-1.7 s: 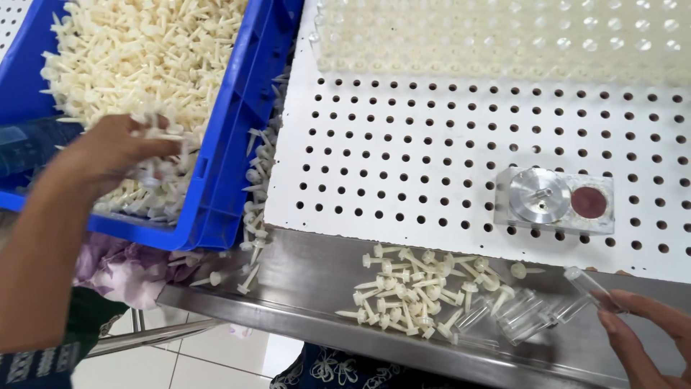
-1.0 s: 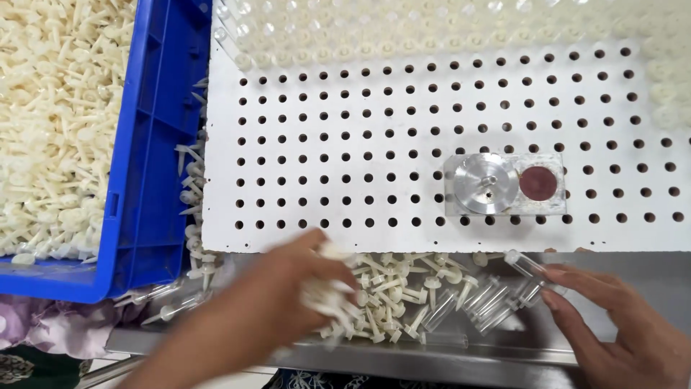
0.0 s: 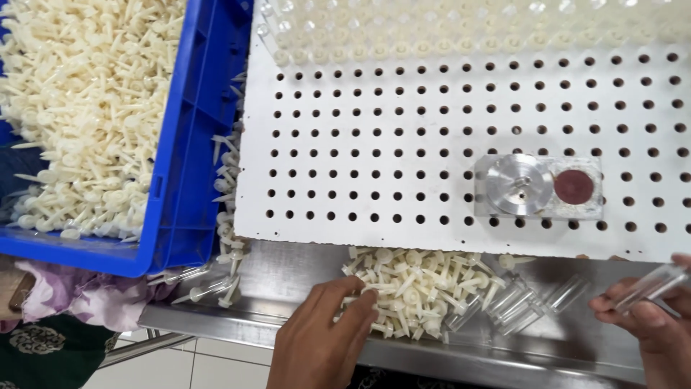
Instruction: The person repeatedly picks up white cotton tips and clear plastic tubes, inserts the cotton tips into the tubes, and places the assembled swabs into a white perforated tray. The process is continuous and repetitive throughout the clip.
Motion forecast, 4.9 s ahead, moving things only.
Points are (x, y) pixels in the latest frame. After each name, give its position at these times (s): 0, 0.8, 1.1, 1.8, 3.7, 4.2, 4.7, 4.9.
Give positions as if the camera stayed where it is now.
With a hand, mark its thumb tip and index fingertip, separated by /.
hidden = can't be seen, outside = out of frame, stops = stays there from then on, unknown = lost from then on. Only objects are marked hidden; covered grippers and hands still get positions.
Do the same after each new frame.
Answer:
clear plastic tube: (648, 290) (609, 298) (622, 303) (491, 324) hidden hidden (690, 200) (655, 200)
left hand: (375, 325)/(375, 299) (424, 320)/(425, 301) (431, 313)/(426, 292) (460, 328)/(471, 309) (294, 271)/(278, 268) (339, 307)/(335, 289) unknown
right hand: (645, 300)/(674, 265) (618, 298)/(625, 276) (629, 301)/(630, 274) (489, 330)/(480, 306) (529, 219)/(514, 217) (588, 278)/(579, 258) outside (686, 210)/outside

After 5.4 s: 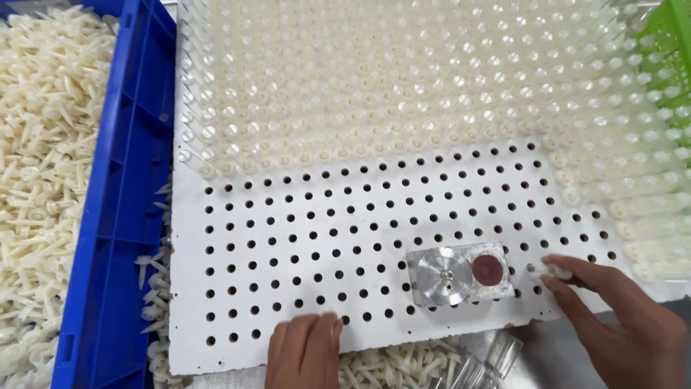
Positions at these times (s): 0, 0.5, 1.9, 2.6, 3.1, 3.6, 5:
clear plastic tube: (548, 271) (511, 268) (445, 352) (626, 213) (598, 205) stops
white cotton tip: hidden hidden (418, 364) (602, 214) (580, 207) stops
clear plastic tube: (507, 356) (507, 356) (507, 356) (507, 356) (528, 324) (555, 283) (448, 376)
left hand: (336, 329)/(331, 316) (337, 324)/(331, 311) outside/(411, 384) unknown
right hand: (560, 281)/(568, 257) (524, 278)/(521, 248) (465, 353)/(463, 351) (659, 222)/(671, 198) (554, 383)/(543, 341) (577, 301)/(583, 267) outside/(471, 372)

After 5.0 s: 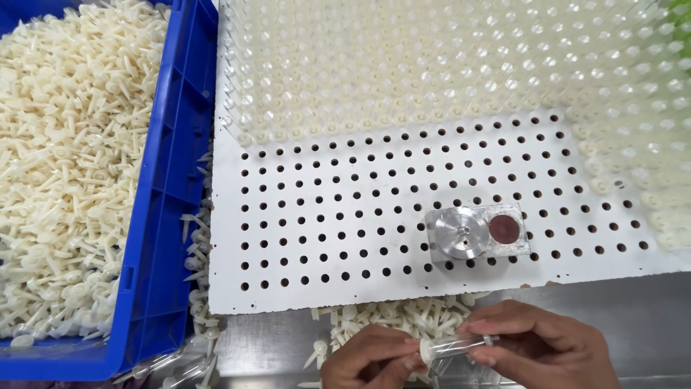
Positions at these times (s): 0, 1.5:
left hand: (413, 357)/(412, 344) (272, 361)/(272, 340)
right hand: (484, 353)/(482, 329) outside/(497, 374)

